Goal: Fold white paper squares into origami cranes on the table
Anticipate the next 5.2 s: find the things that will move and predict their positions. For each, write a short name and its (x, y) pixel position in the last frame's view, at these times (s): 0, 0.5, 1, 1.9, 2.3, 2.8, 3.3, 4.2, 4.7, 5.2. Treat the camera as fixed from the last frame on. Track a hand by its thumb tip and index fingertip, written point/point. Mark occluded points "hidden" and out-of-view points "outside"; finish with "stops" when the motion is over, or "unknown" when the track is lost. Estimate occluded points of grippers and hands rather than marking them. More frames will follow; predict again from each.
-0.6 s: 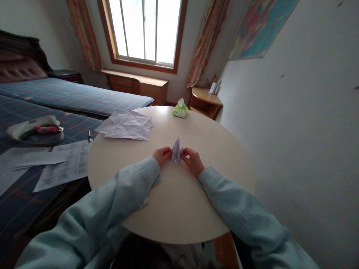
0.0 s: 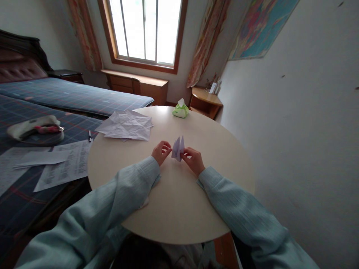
right hand: (181, 154)/(179, 155) (180, 154)/(177, 156) (181, 153)/(184, 148) (179, 154)/(178, 154) (180, 151)/(180, 153) (182, 150)/(183, 151) (184, 150)/(184, 151) stops

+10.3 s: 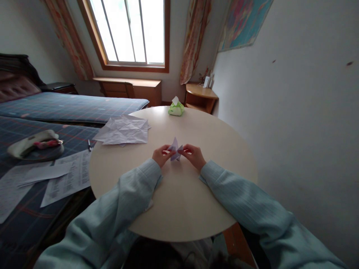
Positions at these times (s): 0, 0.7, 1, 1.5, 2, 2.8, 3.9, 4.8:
white origami crane: (175, 152) (175, 151) (175, 150) (219, 125) (218, 132) (224, 132) stops
creased white paper square: (125, 130) (125, 130) (125, 130) (125, 130) (125, 130) (125, 130) (124, 133) (176, 156)
left hand: (176, 152)/(174, 148) (171, 149)/(169, 149) (170, 149)/(168, 149) (153, 145)/(152, 137) (142, 144)/(141, 136) (142, 143)/(138, 133) (135, 140)/(135, 141) (178, 161)/(177, 164)
right hand: (179, 152)/(180, 152) (180, 148)/(181, 150) (181, 149)/(181, 150) (223, 129)/(223, 131) (223, 132)/(222, 133) (233, 130)/(239, 127) (195, 144)/(193, 144) (196, 141)/(196, 138)

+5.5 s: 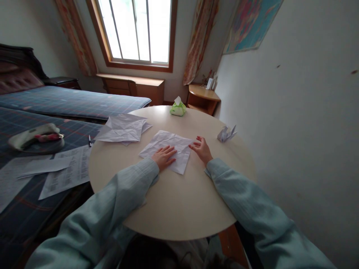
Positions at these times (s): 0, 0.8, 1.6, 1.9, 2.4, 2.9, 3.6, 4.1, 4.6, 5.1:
creased white paper square: (169, 150) (172, 153) (167, 152) (166, 152) (166, 150) (166, 151) (174, 163) stops
left hand: (176, 159)/(177, 151) (177, 169)/(181, 157) (170, 159)/(173, 152) (170, 161)/(172, 154) (167, 154)/(169, 148) (165, 154)/(168, 148) (169, 161)/(175, 158) unknown
right hand: (189, 145)/(196, 137) (184, 151)/(182, 147) (182, 159)/(175, 160) (178, 166)/(174, 165) (181, 164)/(177, 168) (181, 167)/(177, 169) (178, 170)/(173, 172) stops

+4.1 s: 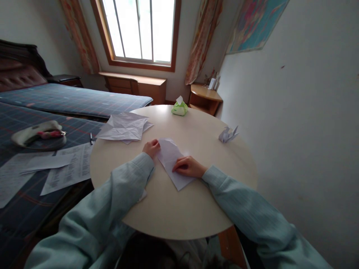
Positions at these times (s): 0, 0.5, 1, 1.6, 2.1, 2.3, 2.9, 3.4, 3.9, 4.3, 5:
creased white paper square: (173, 162) (173, 162) (173, 163) (173, 164) (173, 164) (173, 164) (174, 164) (174, 165) (169, 157) (173, 155) (177, 168)
right hand: (176, 171)/(173, 173) (176, 171)/(173, 173) (176, 171)/(173, 173) (177, 171)/(173, 173) (177, 171)/(173, 172) (177, 171)/(173, 173) (177, 171)/(173, 173) (177, 171)/(173, 173) (175, 164)/(172, 153) (181, 156)/(180, 147) (181, 157)/(184, 145)

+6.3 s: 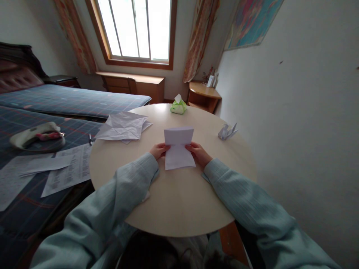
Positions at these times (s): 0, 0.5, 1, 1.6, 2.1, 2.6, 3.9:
creased white paper square: (179, 149) (180, 156) (179, 156) (177, 160) (176, 166) (179, 153) (176, 157)
left hand: (173, 146)/(173, 146) (168, 150)/(172, 148) (171, 147)/(173, 148) (175, 153)/(175, 146) (176, 152)/(175, 153) (173, 148)/(171, 151) (174, 169)/(176, 149)
right hand: (185, 147)/(182, 144) (188, 151)/(184, 149) (185, 149)/(184, 148) (182, 152)/(182, 152) (180, 156)/(181, 155) (186, 146)/(186, 147) (182, 155)/(177, 149)

